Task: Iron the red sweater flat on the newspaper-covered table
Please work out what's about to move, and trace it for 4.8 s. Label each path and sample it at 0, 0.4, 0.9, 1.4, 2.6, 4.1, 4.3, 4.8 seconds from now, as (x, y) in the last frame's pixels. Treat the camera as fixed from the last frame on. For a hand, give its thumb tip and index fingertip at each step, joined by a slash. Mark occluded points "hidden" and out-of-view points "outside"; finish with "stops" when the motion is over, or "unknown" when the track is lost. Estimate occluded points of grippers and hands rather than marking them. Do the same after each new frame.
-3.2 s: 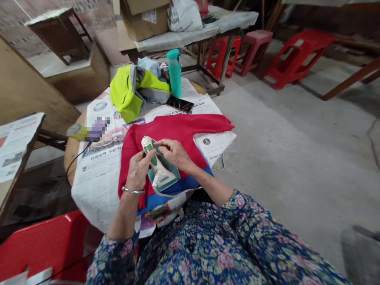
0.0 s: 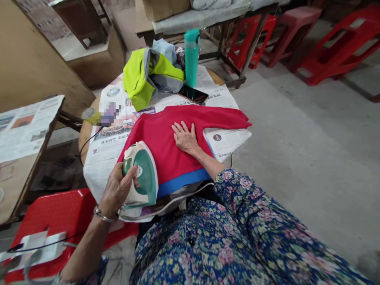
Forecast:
white and teal clothes iron: (140, 176) (142, 143) (138, 158) hidden (188, 155) (191, 132) stops
left hand: (137, 164)/(133, 171) (141, 132)/(138, 137) (136, 147)/(133, 154) unknown
right hand: (174, 135)/(169, 126) (174, 135)/(169, 127) (175, 135)/(170, 126) (174, 134)/(170, 125) (207, 149)/(201, 139) (209, 148)/(204, 137) (207, 148)/(203, 137) (186, 149)/(193, 128)

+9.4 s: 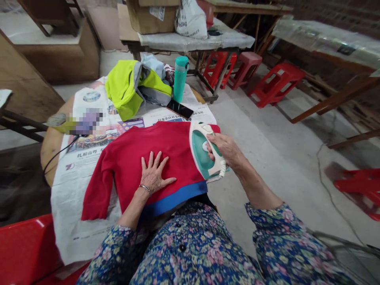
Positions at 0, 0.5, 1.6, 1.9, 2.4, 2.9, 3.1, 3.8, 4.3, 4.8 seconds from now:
white and teal clothes iron: (207, 150) (182, 139) (181, 140) (187, 155) (204, 182) (176, 192) (171, 191) (161, 208) (162, 177) (168, 164)
left hand: (173, 177)/(168, 157) (174, 176)/(169, 159) (160, 164)/(155, 161) (174, 173)/(165, 159) (176, 187)/(177, 168) (159, 208)/(160, 205) (142, 202)/(145, 199) (120, 205)/(121, 200) stops
right hand: (201, 136)/(208, 143) (170, 123)/(175, 127) (171, 124)/(173, 129) (180, 140)/(187, 146) (196, 172)/(206, 178) (169, 196)/(177, 194) (162, 189)/(173, 188) (156, 213)/(165, 209) (148, 174)/(160, 176) unknown

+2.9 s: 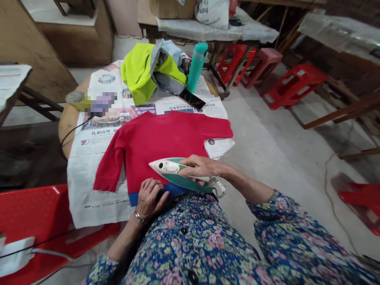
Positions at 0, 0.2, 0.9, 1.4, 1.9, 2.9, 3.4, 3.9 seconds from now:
white and teal clothes iron: (183, 174) (178, 173) (168, 187) (170, 159) (177, 149) (188, 132) (204, 169) (211, 163)
left hand: (163, 190)/(164, 188) (147, 183)/(150, 181) (127, 183)/(128, 179) (129, 184)/(129, 182) (129, 184)/(127, 180) (149, 158)/(141, 148) stops
right hand: (176, 177)/(183, 177) (170, 170)/(180, 171) (163, 190)/(171, 188) (157, 156)/(169, 158) unknown

